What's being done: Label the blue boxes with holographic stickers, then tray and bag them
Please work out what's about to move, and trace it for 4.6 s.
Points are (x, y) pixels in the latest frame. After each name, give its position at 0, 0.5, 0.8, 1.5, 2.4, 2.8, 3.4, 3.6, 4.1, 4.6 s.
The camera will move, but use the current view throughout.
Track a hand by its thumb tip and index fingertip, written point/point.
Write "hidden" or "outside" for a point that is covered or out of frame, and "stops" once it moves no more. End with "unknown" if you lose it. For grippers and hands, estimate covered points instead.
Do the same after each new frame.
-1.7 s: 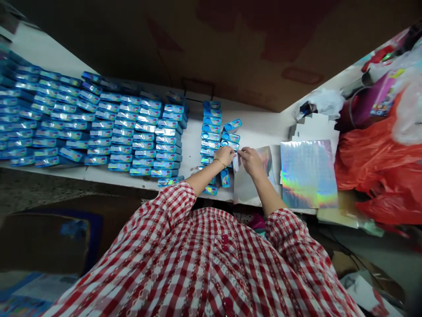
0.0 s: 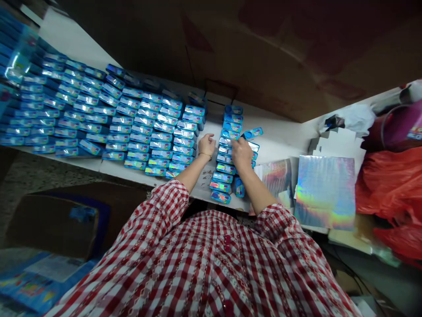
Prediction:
partly used holographic sticker sheet: (273, 181) (273, 181) (279, 195) (271, 195) (275, 184) (275, 184) (275, 184) (275, 184) (272, 193) (276, 197)
holographic sticker strip: hidden hidden (263, 172) (273, 176) (226, 131) (227, 135) (231, 135) stops
holographic sticker strip: hidden hidden hidden hidden hidden hidden hidden hidden (268, 171) (277, 180)
left hand: (213, 140)/(214, 135) (260, 170)/(255, 168) (259, 166)/(255, 168) (254, 163)/(252, 165) (219, 131)/(216, 125) (219, 133)/(218, 128) (219, 133)/(219, 129) (229, 134)/(230, 131) (266, 168)/(261, 169) (262, 162)/(259, 164)
right hand: (233, 145)/(230, 140) (271, 164)/(263, 159) (266, 172)/(260, 165) (278, 174)/(274, 175) (235, 133)/(233, 134) (237, 137)/(236, 133) (238, 141)/(232, 134) (256, 144)/(251, 134) (269, 172)/(265, 165) (281, 178)/(277, 179)

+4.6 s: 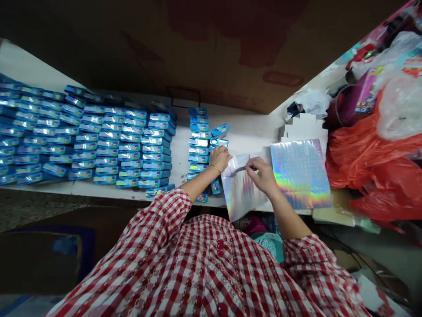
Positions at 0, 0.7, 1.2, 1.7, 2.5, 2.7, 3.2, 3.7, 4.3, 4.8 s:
partly used holographic sticker sheet: (243, 186) (223, 165) (223, 165) (223, 165) (246, 180) (244, 176) (249, 165) stops
holographic sticker strip: (240, 169) (195, 131) (195, 127) (200, 127) (200, 127) (200, 127) hidden hidden hidden hidden
holographic sticker strip: hidden hidden hidden hidden (244, 164) (246, 157) (206, 134) (195, 120) (199, 120) (199, 120)
left hand: (232, 156)/(230, 158) (189, 132)/(188, 126) (189, 127)/(187, 120) (198, 130)/(199, 127) (237, 156)/(234, 158) (234, 150)/(234, 153) (201, 134)/(200, 128) (188, 121)/(187, 113) (189, 123)/(189, 115) (224, 144)/(223, 144)
right hand: (246, 167)/(243, 168) (203, 129)/(204, 132) (204, 126)/(204, 127) (233, 136)/(228, 130) (248, 165)/(245, 165) (252, 154)/(252, 156) (214, 130)/(215, 132) (203, 117)/(202, 118) (206, 118)/(205, 118) (253, 143)/(247, 137)

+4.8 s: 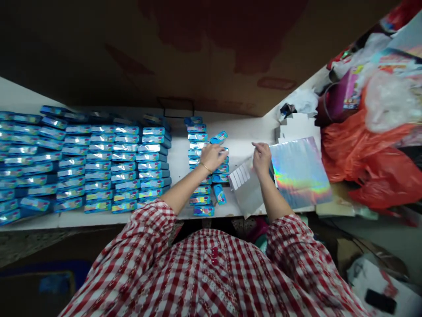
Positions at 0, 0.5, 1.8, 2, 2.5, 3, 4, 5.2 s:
long row of blue boxes: (201, 188) (201, 188) (201, 188) (201, 188) (201, 188) (201, 188) (201, 188) (186, 185)
holographic sticker strip: hidden hidden (260, 170) (265, 160) (227, 150) (193, 127) (195, 121) hidden
left hand: (226, 152)/(224, 152) (248, 164)/(245, 167) (240, 160)/(238, 163) (240, 161)/(239, 162) (223, 152)/(220, 145) (184, 126)/(183, 121) (184, 123)/(184, 119) (197, 171)/(196, 157)
right hand: (255, 148)/(247, 142) (254, 167)/(249, 163) (262, 167)/(259, 167) (266, 163)/(264, 165) (234, 150)/(235, 153) (194, 129)/(202, 131) unknown

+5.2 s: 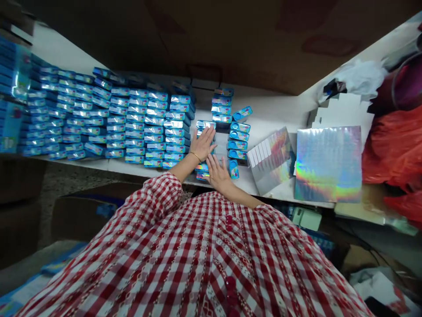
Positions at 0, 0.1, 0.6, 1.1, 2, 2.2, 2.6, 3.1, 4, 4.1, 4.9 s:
partly used holographic sticker sheet: (271, 161) (271, 161) (274, 161) (273, 161) (267, 168) (270, 171) (272, 173) (270, 176) (272, 166) stops
long row of blue boxes: (205, 152) (200, 148) stops
short row of blue boxes: (222, 107) (222, 107) (223, 105) (212, 106) (209, 103) stops
holographic sticker strip: hidden hidden hidden hidden hidden hidden (282, 151) (285, 155) (254, 178) (247, 178) (228, 171)
left hand: (216, 144)/(217, 130) (209, 141)/(210, 127) (237, 127)/(236, 115) (221, 110)/(221, 98) (266, 148)/(269, 147) (266, 149)/(270, 148) (270, 152)/(275, 150) (267, 152)/(271, 149) (235, 174)/(236, 166) (232, 172)/(233, 164) (220, 170)/(220, 172)
right hand: (204, 174)/(205, 158) (201, 172)/(201, 155) (266, 165)/(266, 157) (268, 169)/(267, 162) (281, 146)/(275, 139) (280, 151)/(274, 146) (281, 151)/(276, 143) (284, 157)/(279, 154) (257, 178)/(257, 178) (251, 178)/(251, 178) (236, 170)/(238, 172)

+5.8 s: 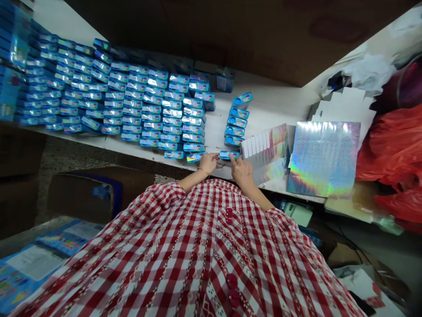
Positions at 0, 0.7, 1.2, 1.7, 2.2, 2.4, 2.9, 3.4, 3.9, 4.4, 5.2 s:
holographic sticker strip: hidden (273, 134) (283, 139) (257, 145) (228, 142) (229, 140) (232, 141) (235, 140) (235, 140) hidden hidden
left hand: (216, 158)/(221, 155) (266, 135)/(263, 134) (264, 133)/(264, 133) (250, 145)/(249, 139) (220, 137)/(220, 139) (222, 135)/(223, 137) (220, 138)/(222, 137) (224, 129)/(226, 127) (227, 131)/(227, 126) (268, 134)/(269, 134) (266, 139)/(265, 134)
right hand: (234, 164)/(229, 155) (277, 133)/(272, 127) (284, 142)/(280, 143) (266, 147)/(264, 151) (235, 142)/(235, 145) (237, 140)/(237, 143) (242, 143)/(241, 138) (255, 151)/(250, 143) (262, 145)/(258, 138) (280, 132)/(275, 127) (282, 141)/(280, 143)

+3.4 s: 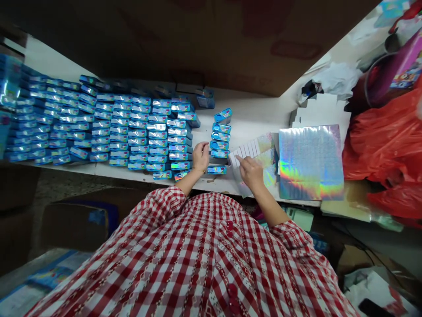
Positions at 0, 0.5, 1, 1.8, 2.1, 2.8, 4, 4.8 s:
holographic sticker strip: hidden hidden (260, 142) (254, 152) (226, 153) (216, 144) hidden hidden
left hand: (207, 145)/(209, 143) (210, 147)/(210, 142) (252, 144)/(254, 144) (246, 152)/(246, 147) (221, 150)/(218, 149) (210, 144)/(209, 140) (262, 143)/(261, 146) (264, 145)/(264, 147)
right hand: (240, 163)/(234, 155) (246, 157)/(241, 150) (263, 141)/(258, 136) (261, 153)/(260, 155) (233, 155)/(234, 156) (223, 144)/(222, 146) (266, 144)/(261, 141) (271, 147)/(265, 141)

